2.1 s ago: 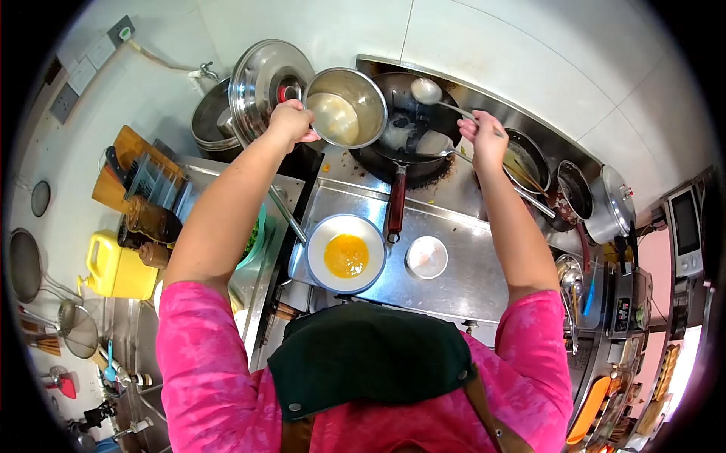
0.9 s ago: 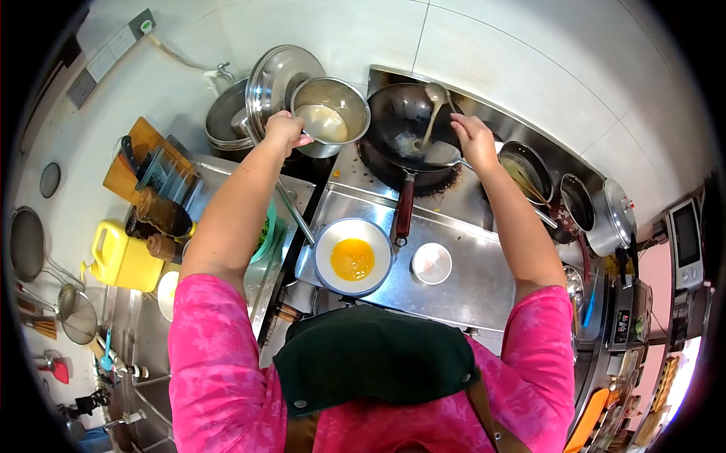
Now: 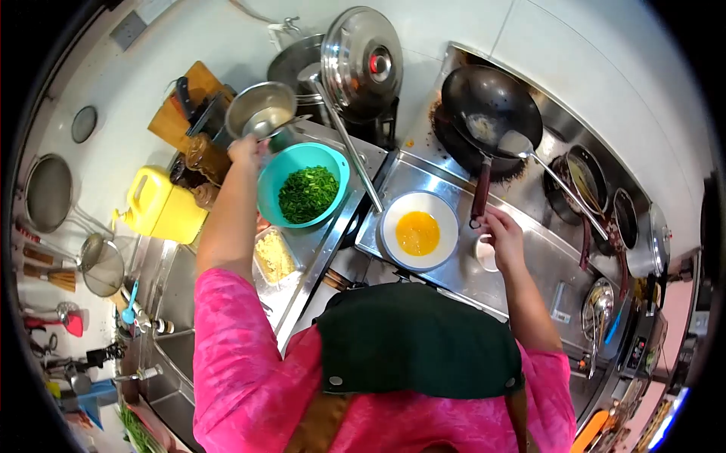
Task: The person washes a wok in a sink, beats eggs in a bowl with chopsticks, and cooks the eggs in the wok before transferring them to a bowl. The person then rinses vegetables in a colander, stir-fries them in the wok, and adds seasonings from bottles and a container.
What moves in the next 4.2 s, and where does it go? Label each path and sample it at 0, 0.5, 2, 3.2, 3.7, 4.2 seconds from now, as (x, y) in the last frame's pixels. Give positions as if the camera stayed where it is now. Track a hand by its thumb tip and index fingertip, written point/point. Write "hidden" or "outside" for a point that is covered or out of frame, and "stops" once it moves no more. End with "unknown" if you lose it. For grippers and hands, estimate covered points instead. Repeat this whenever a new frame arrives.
small steel pot: (262, 113) (262, 140) stops
small steel ladle: (270, 130) (274, 136) (297, 141) stops
long metal spatula: (555, 177) (555, 177) (598, 214) hidden hidden (551, 181)
white bowl with blue rim: (419, 231) (419, 231) (475, 94) hidden hidden (540, 98)
scrambled eggs: (417, 233) (417, 233) (506, 113) (559, 208) stops
left hand: (255, 135)/(256, 136) (249, 152)/(245, 154) (462, 93)/(464, 97) unknown
right hand: (491, 215)/(487, 208) (549, 255)/(545, 249) (557, 301)/(563, 288) unknown

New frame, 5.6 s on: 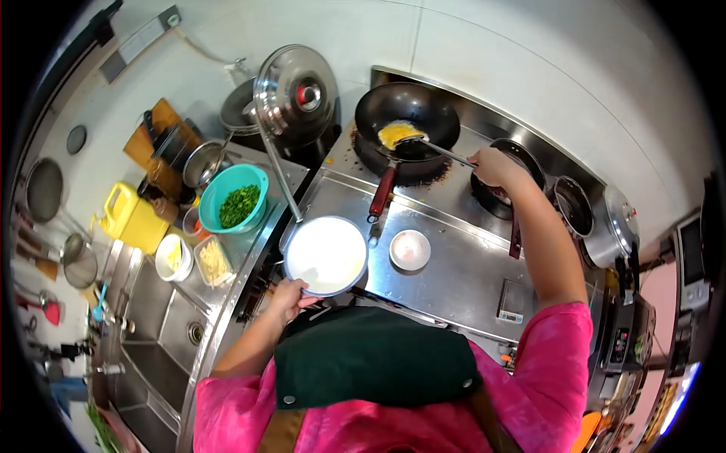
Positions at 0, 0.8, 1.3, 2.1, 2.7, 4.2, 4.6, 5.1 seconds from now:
long metal spatula: (448, 154) (426, 161) hidden hidden hidden (416, 142) (413, 134) (414, 113)
white bowl with blue rim: (326, 256) (338, 245) stops
teal plastic colander and basin: outside outside outside outside (276, 422) (457, 301) stops
sliced pale green vegetables: hidden hidden outside outside (273, 425) (450, 301) stops
left hand: (306, 281)/(310, 276) (289, 315)/(289, 310) unknown
right hand: (482, 169)/(471, 164) (442, 179)/(437, 171) unknown

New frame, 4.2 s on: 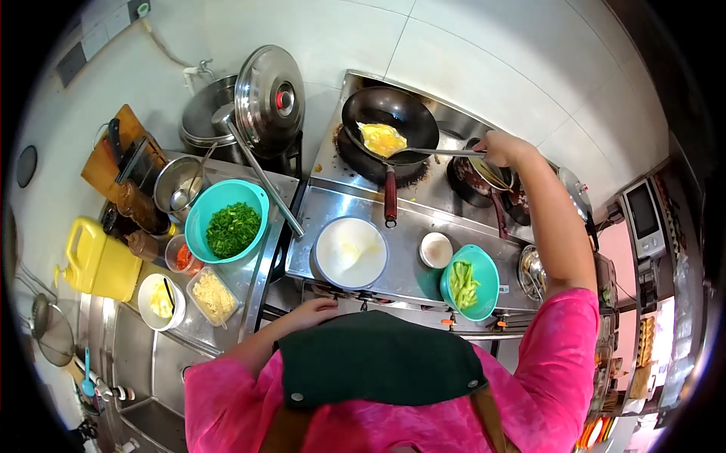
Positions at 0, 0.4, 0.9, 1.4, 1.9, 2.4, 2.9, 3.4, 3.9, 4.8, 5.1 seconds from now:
long metal spatula: (439, 152) (422, 142) (428, 123) (414, 136) (426, 122) (424, 133) (428, 126) (424, 131) (420, 121) (423, 146) (429, 147)
scrambled eggs: (382, 138) (382, 133) (377, 138) (390, 146) (387, 139) (378, 137) (381, 139) (386, 133) (383, 127) (400, 145) (401, 144)
left hand: (339, 313)/(342, 307) (298, 335)/(304, 336) (291, 345)/(297, 348) (284, 346)/(288, 351) (282, 350)/(285, 355) (281, 349)/(281, 353) (279, 357)/(280, 367) (277, 354)/(276, 361) (277, 364)/(277, 372) (280, 347)/(281, 353) (297, 351)/(296, 353)
right hand: (492, 157)/(475, 149) (449, 155)/(445, 153) (476, 127)/(462, 122) (457, 139)/(446, 133) (469, 115)/(464, 115) (451, 137)/(450, 137) (476, 123)/(463, 116) (452, 134)/(445, 131) (447, 132)/(443, 127) (458, 163)/(453, 160) (459, 165)/(450, 159)

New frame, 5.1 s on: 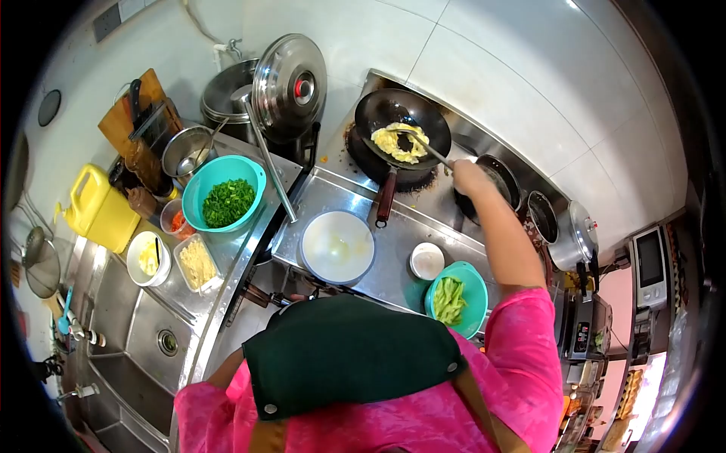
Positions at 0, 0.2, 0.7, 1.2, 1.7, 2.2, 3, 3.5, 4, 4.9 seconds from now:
long metal spatula: (433, 153) (432, 157) (428, 150) (451, 152) (456, 148) (458, 151) (437, 140) (436, 143) (438, 140) (452, 145)
scrambled eggs: (399, 142) (393, 135) (391, 154) (398, 132) (398, 132) (398, 132) (396, 131) (395, 132) (397, 129) (392, 121)
left hand: (268, 334)/(267, 336) (261, 321)/(258, 316) outside outside (274, 317)/(278, 303) (280, 309)/(286, 309) (282, 304)/(282, 304) (301, 280)/(304, 284) (303, 277)/(304, 280) (313, 266)/(311, 256)
right hand: (460, 175)/(453, 168) (468, 179)/(459, 168) (464, 167)/(459, 162) (490, 138)/(490, 139) (495, 136)/(486, 136) (500, 144)/(489, 141) (478, 147)/(466, 140) (477, 145)/(468, 142) (477, 150)/(468, 143) (495, 147)/(487, 141)

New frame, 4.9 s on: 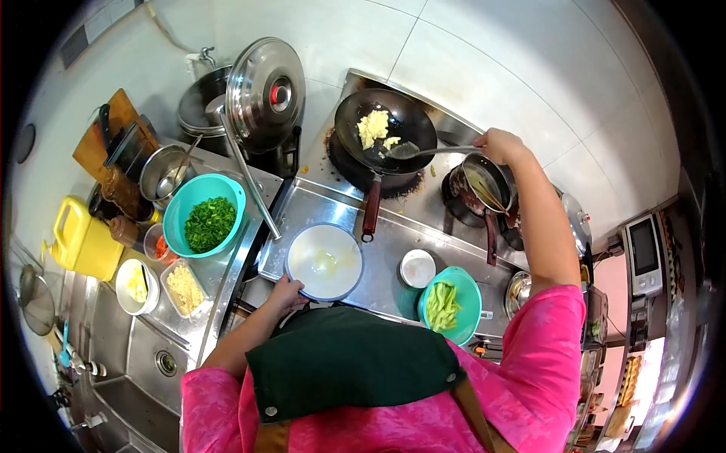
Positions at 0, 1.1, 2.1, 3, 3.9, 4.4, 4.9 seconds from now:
long metal spatula: (439, 151) (403, 159) (439, 149) (426, 162) (399, 195) (433, 202) (504, 238)
white bowl with blue rim: (324, 263) (302, 228) (361, 129) (309, 146) (320, 176) (320, 247) (330, 256)
scrambled eggs: (373, 128) (364, 124) (389, 98) (308, 163) (323, 188) (318, 252) (323, 259)
left hand: (301, 284)/(299, 273) (279, 262)/(277, 249) (343, 145)/(345, 142) (292, 168)/(295, 167) (301, 200)/(303, 197) (297, 266)/(297, 262) (415, 321)/(409, 319)
right hand: (485, 151)/(476, 144) (431, 193)/(429, 181) (487, 216)/(484, 192) (465, 181)/(455, 169) (475, 258)/(464, 240) (456, 282)/(459, 264) (504, 314)/(509, 294)

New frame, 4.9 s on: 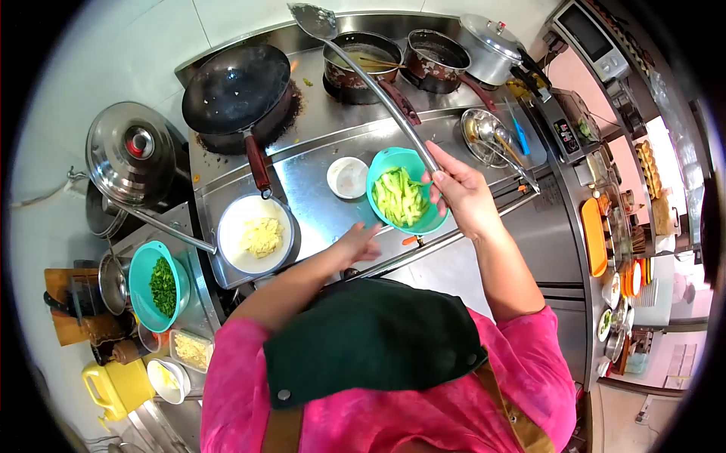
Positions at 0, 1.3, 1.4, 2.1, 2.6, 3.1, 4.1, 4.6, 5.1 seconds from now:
long metal spatula: (378, 93) (314, 74) (297, 82) (282, 91) (291, 88) (229, 187) hidden hidden hidden
teal plastic colander and basin: (407, 191) (233, 47) (225, 40) (237, 74) (135, 212) (205, 370) outside outside (216, 435)
sliced pale green vegetables: (399, 197) (248, 90) (245, 77) (238, 102) (230, 96) (175, 189) hidden hidden hidden
left hand: (372, 232)/(371, 232) (190, 74)/(197, 38) (187, 75)/(184, 43) (196, 97)/(201, 61) (165, 254)/(163, 243) (242, 403)/(236, 391) outside/(229, 450) outside/(221, 452) (225, 435)/(223, 429)
right hand: (436, 176)/(429, 148) (364, 91)/(355, 80) (344, 88)/(338, 82) (314, 98)/(311, 98) (330, 91)/(322, 91) (176, 330)/(144, 323) outside outside outside

